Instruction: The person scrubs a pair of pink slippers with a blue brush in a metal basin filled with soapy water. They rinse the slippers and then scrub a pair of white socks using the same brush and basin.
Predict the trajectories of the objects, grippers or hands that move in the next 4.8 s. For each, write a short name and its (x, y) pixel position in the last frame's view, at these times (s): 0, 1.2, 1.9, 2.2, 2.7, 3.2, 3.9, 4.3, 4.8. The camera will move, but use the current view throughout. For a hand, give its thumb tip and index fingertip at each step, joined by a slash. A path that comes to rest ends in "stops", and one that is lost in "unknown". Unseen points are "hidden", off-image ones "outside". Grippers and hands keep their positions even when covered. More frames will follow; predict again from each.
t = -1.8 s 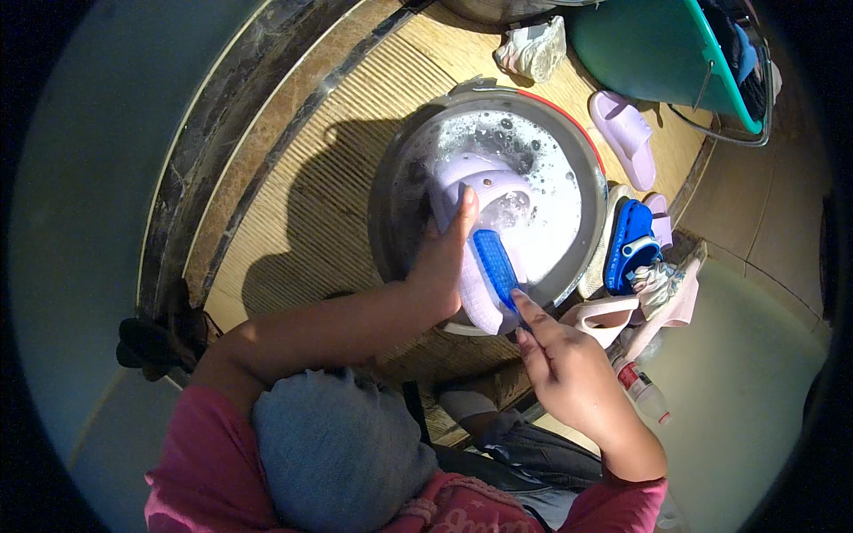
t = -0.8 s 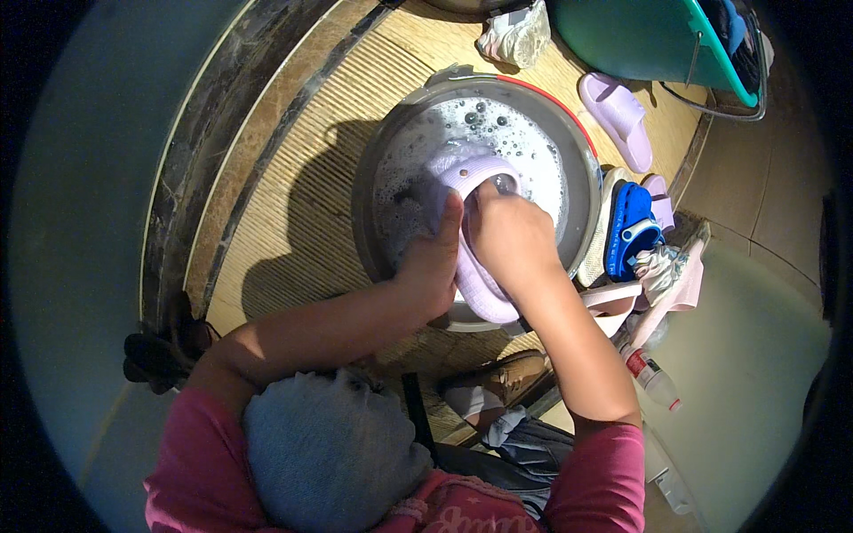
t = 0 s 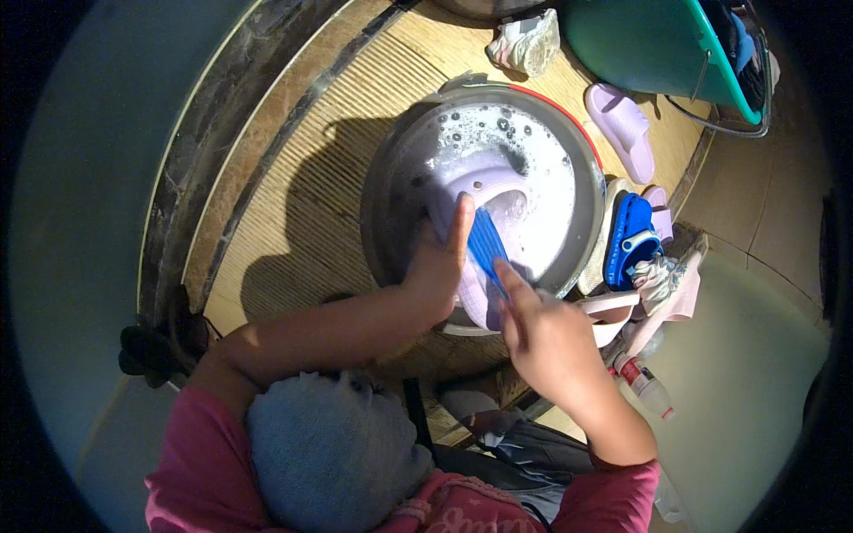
blue scrub brush: (489, 253) (485, 248) (503, 254) (498, 226) (509, 246) (506, 247) (477, 278) (481, 177) (509, 184)
lilac-pink slipper with puffy strap: (480, 229) (467, 231) (471, 231) (480, 245) (493, 245) (484, 247) (492, 238) (482, 250) (486, 249)
left hand: (465, 199)/(465, 218) (447, 186)/(493, 202) (454, 188)/(497, 203) (454, 179)/(504, 191) (476, 211)/(490, 233) (452, 196)/(495, 212) (436, 199)/(485, 207) (438, 195)/(468, 211) (449, 196)/(484, 211)
right hand: (506, 303)/(504, 260) (500, 292)/(501, 258) (532, 303)/(526, 269) (539, 296)/(534, 250) (539, 323)/(536, 270) (524, 314)/(524, 270) (502, 343)/(500, 291) (495, 239)/(500, 200) (517, 223)/(522, 190)

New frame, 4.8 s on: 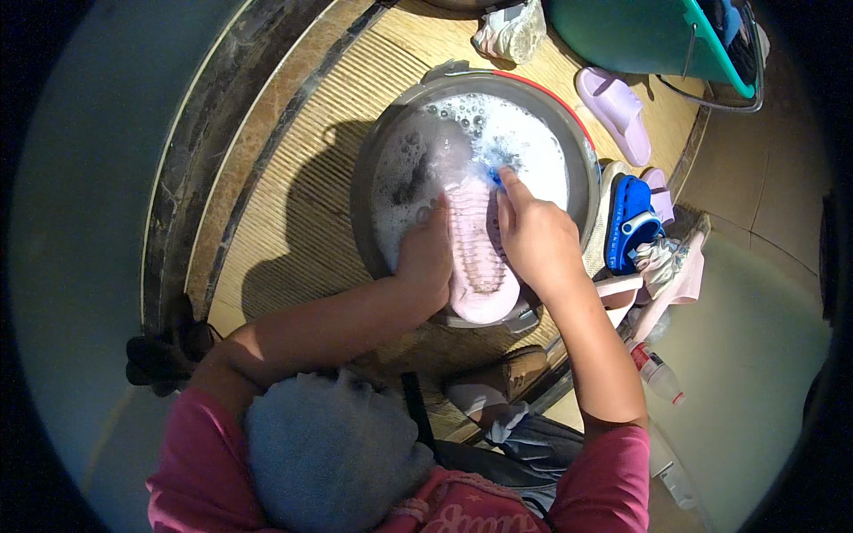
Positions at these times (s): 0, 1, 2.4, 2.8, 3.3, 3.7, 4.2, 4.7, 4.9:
blue scrub brush: (493, 173) (537, 218) (668, 194) (611, 189) (596, 103) (623, 102) (563, 164) (520, 259) (504, 243)
lilac-pink slipper with puffy strap: (477, 240) (500, 243) (655, 256) (603, 245) (601, 202) stops
lilac-pink slipper with flat strap: (613, 115) (613, 115) (613, 115) (613, 115) (616, 110) (614, 119) (580, 179) (467, 219) (476, 210)
left hand: (434, 189)/(471, 202) (460, 190)/(508, 204) (565, 326)/(575, 284) (540, 315)/(565, 283) (571, 276)/(581, 245) (597, 249)/(610, 230) (507, 189)/(561, 177) (425, 167)/(479, 178) (442, 159)/(492, 175)
right hand: (504, 211)/(506, 178) (561, 294)/(570, 238) (681, 256)/(697, 226) (629, 240)/(639, 216) (603, 131)/(603, 128) (630, 139)/(628, 142) (584, 271)/(565, 229) (572, 324)/(562, 268) (530, 296)/(532, 251)

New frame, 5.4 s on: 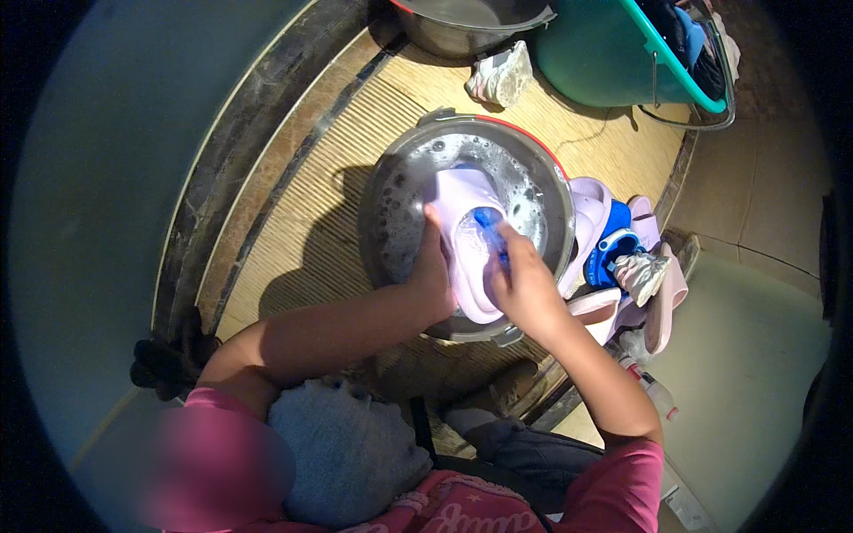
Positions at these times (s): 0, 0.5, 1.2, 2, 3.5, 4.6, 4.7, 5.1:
blue scrub brush: (490, 233) (464, 222) (484, 268) (459, 244) (486, 267) (451, 230) (457, 255) (450, 215)
lilac-pink slipper with flat strap: (469, 243) (470, 238) (486, 263) (460, 245) (461, 246) (454, 242) (457, 248) (461, 259)
left hand: (425, 202)/(482, 209) (435, 217)/(475, 226) (446, 229)/(482, 232) (428, 224)/(485, 246) (425, 224)/(479, 228) (423, 227)/(477, 238) (419, 225)/(480, 240) (428, 229)/(480, 236)
right hand: (495, 261)/(504, 218) (470, 252)/(478, 223) (488, 320)/(497, 272) (473, 297)/(478, 258) (503, 326)/(511, 284) (465, 269)/(467, 238) (482, 319)/(479, 276) (450, 233)/(458, 215)

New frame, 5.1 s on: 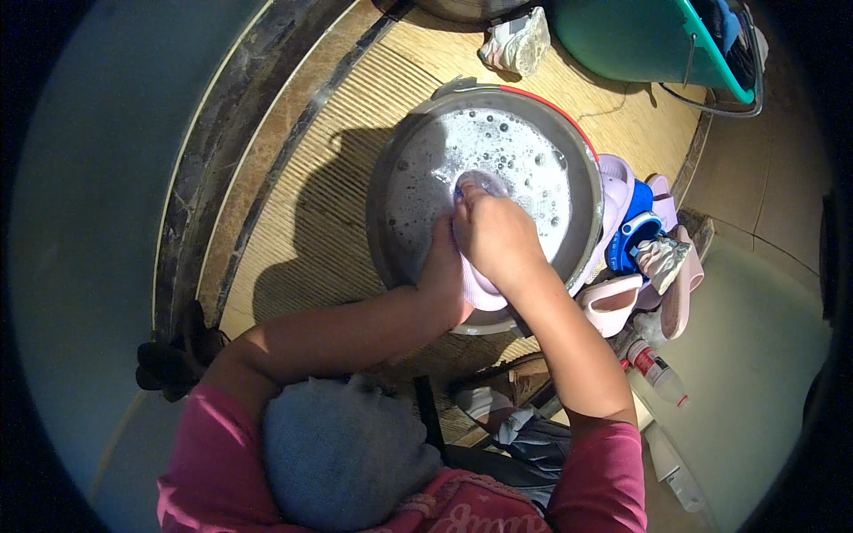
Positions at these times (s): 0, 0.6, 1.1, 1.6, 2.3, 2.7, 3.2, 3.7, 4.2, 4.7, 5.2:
blue scrub brush: (461, 195) (489, 215) (497, 249) (493, 276) (517, 264) (482, 161) (474, 166) (482, 200) (472, 212) (510, 218) (479, 243)
lilac-pink slipper with flat strap: (477, 247) (480, 244) (476, 240) (476, 239) (471, 240) (483, 230) (479, 231) (472, 235) (464, 236) (478, 226) (486, 214)
left hand: (438, 211)/(493, 215) (440, 208)/(493, 210) (438, 205)/(493, 208) (431, 206)/(490, 217) (491, 224)/(505, 230) (513, 260)/(523, 222) (503, 273)/(494, 209) (491, 279)/(479, 220) (487, 271)/(473, 224) (465, 208)/(474, 215) (436, 207)/(478, 232)
right hand: (462, 215)/(469, 194) (503, 241)/(507, 221) (515, 298)/(521, 260) (513, 343)/(519, 296) (555, 317)/(551, 282) (516, 237)/(510, 188) (506, 234)/(506, 195) (515, 256)/(513, 222) (508, 257)/(506, 229) (532, 267)/(534, 238) (504, 306)/(508, 257)

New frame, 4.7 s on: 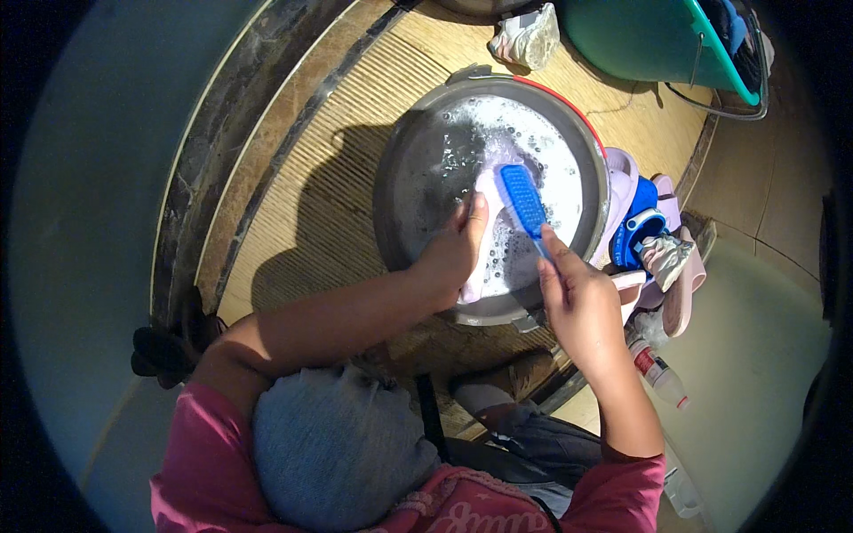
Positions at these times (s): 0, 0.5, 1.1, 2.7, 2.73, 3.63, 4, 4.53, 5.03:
blue scrub brush: (524, 207) (492, 231) (533, 156) (510, 197) (507, 218) (516, 223) (505, 241) (496, 270) (482, 227)
lilac-pink slipper with flat strap: (489, 216) (497, 205) (490, 210) (471, 211) (471, 212) (479, 217) (472, 210) (462, 216) (458, 226)
left hand: (477, 196)/(486, 205) (448, 194)/(488, 223) (497, 237)/(475, 198) (453, 216)/(466, 229) (451, 217)/(464, 230) (501, 197)/(479, 215) (473, 182)/(479, 206) (444, 173)/(492, 199) (434, 177)/(483, 201)
right hand: (544, 258)/(547, 229) (514, 296)/(520, 246) (546, 206)/(552, 180) (531, 268)/(543, 223) (525, 293)/(538, 242) (520, 292)/(534, 247) (521, 303)/(534, 256) (517, 337)/(526, 283) (503, 300)/(513, 245)

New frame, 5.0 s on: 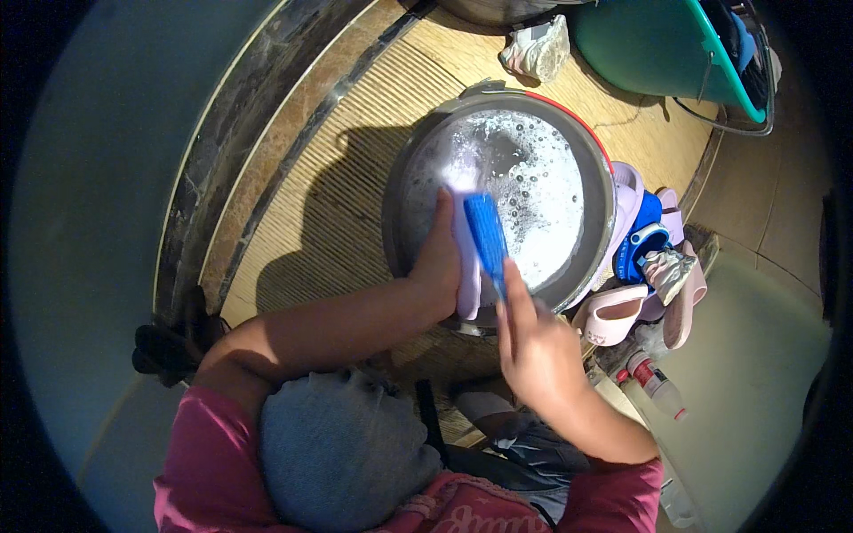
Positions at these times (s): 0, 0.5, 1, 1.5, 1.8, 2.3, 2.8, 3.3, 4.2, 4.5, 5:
blue scrub brush: (486, 240) (500, 164) (512, 170) (496, 167) (511, 185) (514, 160) (514, 167) (505, 252) (526, 181) (501, 229) (534, 208)
lilac-pink slipper with flat strap: (462, 237) (475, 227) (488, 234) (489, 239) (498, 251) (494, 238) (490, 245) (475, 249) (486, 230) (474, 235) (479, 209)
left hand: (440, 188)/(487, 212) (462, 193)/(485, 222) (494, 210)/(503, 229) (505, 250)/(475, 218) (531, 259)/(468, 223) (524, 250)/(465, 219) (476, 203)/(510, 216) (459, 203)/(498, 217) (464, 193)/(501, 208) (467, 201)/(502, 219) (478, 201)/(484, 213)
right hand: (505, 312)/(517, 258) (507, 204)/(514, 184) (532, 217)/(537, 190) (520, 207)/(523, 183) (537, 237)/(536, 195) (533, 182)/(535, 177) (522, 221)/(532, 188) (521, 319)/(528, 273) (528, 216)/(533, 203) (510, 288)/(520, 249) (554, 247)/(549, 227)

